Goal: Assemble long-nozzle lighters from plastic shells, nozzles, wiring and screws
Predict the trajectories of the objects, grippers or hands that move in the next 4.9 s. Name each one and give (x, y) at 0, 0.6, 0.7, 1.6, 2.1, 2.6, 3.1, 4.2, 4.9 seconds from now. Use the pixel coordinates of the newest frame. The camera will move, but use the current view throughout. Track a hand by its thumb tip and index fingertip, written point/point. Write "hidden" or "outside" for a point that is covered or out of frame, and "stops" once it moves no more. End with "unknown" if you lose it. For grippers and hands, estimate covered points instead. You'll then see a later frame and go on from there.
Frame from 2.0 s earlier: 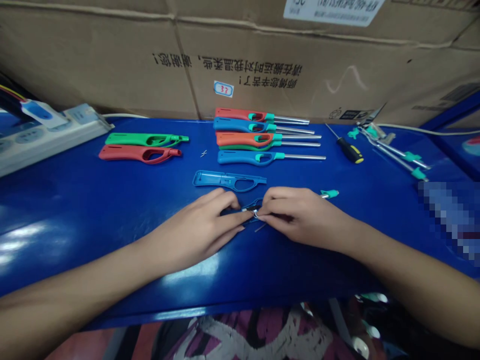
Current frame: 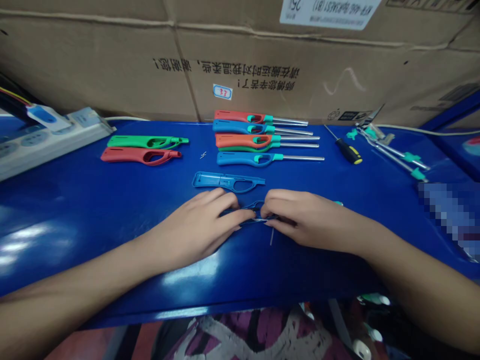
blue lighter shell half: (247, 212) (249, 210) (249, 210) (249, 209) (250, 209) (242, 206) (231, 208) (234, 208) (234, 214)
metal nozzle with teal tip: (336, 203) (268, 216) (268, 216) (264, 216) (298, 208) (298, 208) (298, 208) (298, 208) (261, 211)
teal plastic trigger: hidden hidden hidden hidden hidden hidden hidden (275, 183) (252, 205)
left hand: (238, 228)/(254, 215) (230, 226)/(254, 217) (230, 227)/(252, 218) (231, 228)/(252, 218) (228, 225)/(252, 217) (223, 221)/(247, 214) (218, 217)/(233, 202) (228, 217)/(243, 201) (232, 221)/(243, 207)
right hand: (270, 223)/(266, 223) (272, 221)/(271, 222) (273, 216)/(271, 220) (272, 219)/(268, 222) (287, 186)/(279, 191) (352, 142)/(339, 135) (369, 156)/(359, 151) (284, 188)/(285, 190) (265, 209)/(263, 212)

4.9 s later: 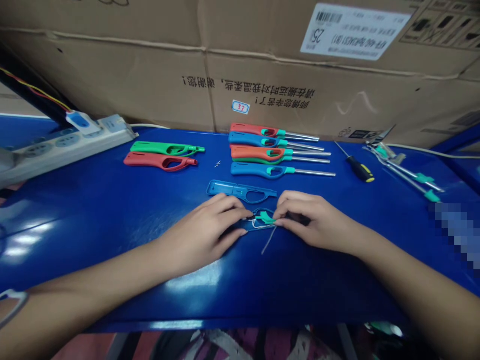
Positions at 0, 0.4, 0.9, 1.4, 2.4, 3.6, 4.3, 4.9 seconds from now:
blue lighter shell half: (247, 224) (248, 225) (248, 226) (247, 226) (242, 228) (252, 230) (254, 241) (254, 241)
metal nozzle with teal tip: (276, 224) (276, 224) (339, 214) (336, 215) hidden (336, 214) (287, 222) (332, 214)
teal plastic trigger: (265, 216) (265, 217) (263, 219) (262, 220) (261, 221) (263, 222) (273, 205) (271, 200)
left hand: (245, 231)/(257, 218) (246, 231)/(258, 217) (247, 231)/(260, 218) (247, 230)/(258, 219) (245, 234)/(254, 219) (249, 228)/(257, 228) (248, 213)/(252, 210) (253, 217)/(255, 217)
right hand: (278, 221)/(276, 224) (280, 219)/(274, 221) (278, 221)/(276, 225) (277, 223)/(273, 226) (277, 225)/(275, 228) (283, 225)/(278, 231) (288, 210)/(284, 211) (266, 237)/(261, 228)

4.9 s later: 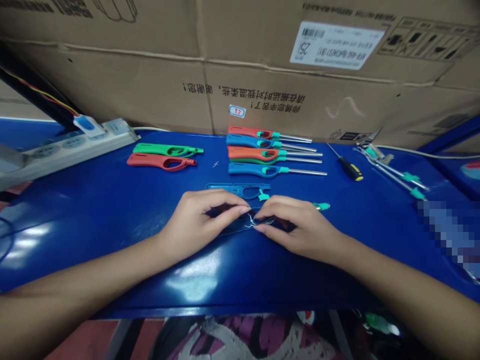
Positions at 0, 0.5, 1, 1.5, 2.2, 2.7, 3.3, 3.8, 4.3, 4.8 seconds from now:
left hand: (247, 210)/(249, 211) (244, 205)/(246, 206) (255, 226)/(264, 218) (249, 215)/(250, 209) (253, 227)/(260, 224) (244, 226)/(251, 228) (248, 230)/(255, 230) (249, 224)/(248, 230) (252, 233)/(254, 222) (248, 231)/(252, 229)
right hand: (259, 229)/(254, 222) (263, 220)/(257, 220) (261, 219)/(260, 226) (267, 235)/(268, 236) (264, 225)/(265, 227) (264, 226)/(266, 231) (266, 228)/(267, 230) (264, 232)/(266, 237) (263, 232)/(263, 233) (263, 233)/(260, 238)

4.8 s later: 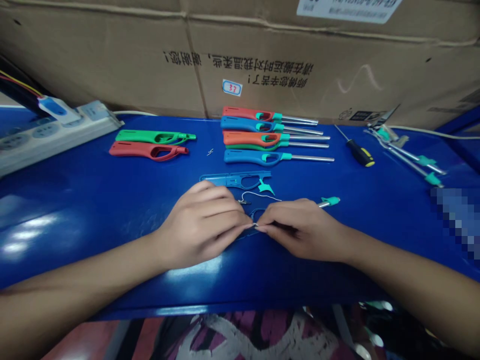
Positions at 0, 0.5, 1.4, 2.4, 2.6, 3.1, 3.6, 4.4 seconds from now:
metal nozzle with teal tip: (325, 204) (329, 203) (331, 202) (333, 199) (334, 200) (338, 198) stops
black igniter with white wire: (242, 201) (242, 201) (245, 203) (245, 217) (246, 215) (246, 210) (250, 210) (253, 209)
left hand: (246, 226)/(251, 225) (251, 224)/(252, 224) (249, 230)/(252, 214) (244, 220)/(248, 217) (244, 219)/(249, 217) (245, 213)/(253, 210) (246, 215)/(254, 211) (249, 214)/(254, 206)
right hand: (263, 229)/(260, 234) (265, 225)/(261, 227) (267, 226)/(262, 228) (265, 216)/(262, 216) (264, 219)/(261, 221) (269, 220)/(265, 222) (270, 228)/(266, 228) (268, 218)/(267, 218)

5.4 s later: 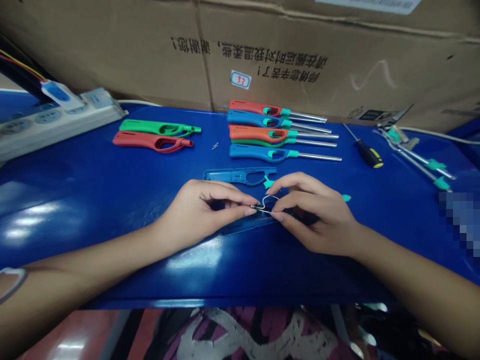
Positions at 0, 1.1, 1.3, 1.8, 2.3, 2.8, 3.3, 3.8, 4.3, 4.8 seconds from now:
metal nozzle with teal tip: (346, 198) (343, 198) (344, 198) (345, 196) (348, 197) (346, 197) (305, 210) (344, 201) (351, 210) (332, 214)
black igniter with white wire: (258, 207) (260, 210) (260, 210) (260, 209) (261, 214) (259, 214) (257, 207) (258, 215) (259, 219) (260, 233)
left hand: (254, 212)/(259, 204) (257, 215)/(265, 212) (256, 212)/(264, 212) (255, 210)/(263, 210) (254, 217)/(266, 218) (253, 217)/(263, 219) (251, 211)/(260, 211) (253, 216)/(260, 218) (256, 220)/(261, 222) (255, 233)/(262, 233)
right hand: (278, 215)/(274, 216) (274, 219)/(272, 219) (273, 217)/(271, 215) (273, 214)/(268, 212) (272, 219)/(265, 207) (276, 213)/(268, 216) (274, 208)/(273, 212) (278, 222)/(262, 219) (274, 223)/(265, 221) (280, 234)/(270, 237)

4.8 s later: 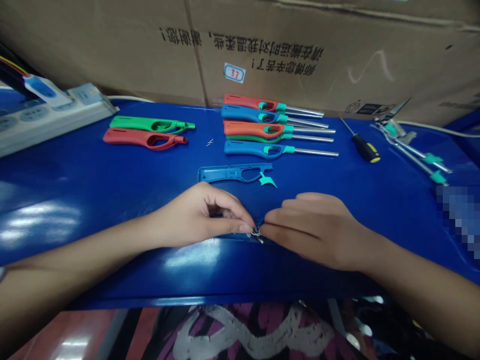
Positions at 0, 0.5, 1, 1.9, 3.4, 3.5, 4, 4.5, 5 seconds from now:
metal nozzle with teal tip: (327, 210) (310, 215) (293, 220) (290, 220) (350, 218) (352, 217) stops
black igniter with white wire: (254, 230) (254, 232) (252, 219) (254, 213) (257, 216) (258, 217) (257, 218) (259, 217) (263, 220)
left hand: (250, 230)/(256, 231) (249, 230)/(255, 230) (245, 219)/(253, 219) (249, 214)/(255, 215) (254, 218)/(261, 218) (253, 217)/(261, 219) (252, 211)/(264, 216) (254, 217)/(266, 219) (256, 218)/(262, 215)
right hand: (274, 231)/(265, 234) (275, 234)/(265, 238) (272, 221)/(264, 220) (273, 219)/(259, 216) (263, 226)/(260, 216) (260, 225)/(262, 216) (259, 228)/(262, 220) (255, 232)/(259, 223) (260, 233)/(267, 227)

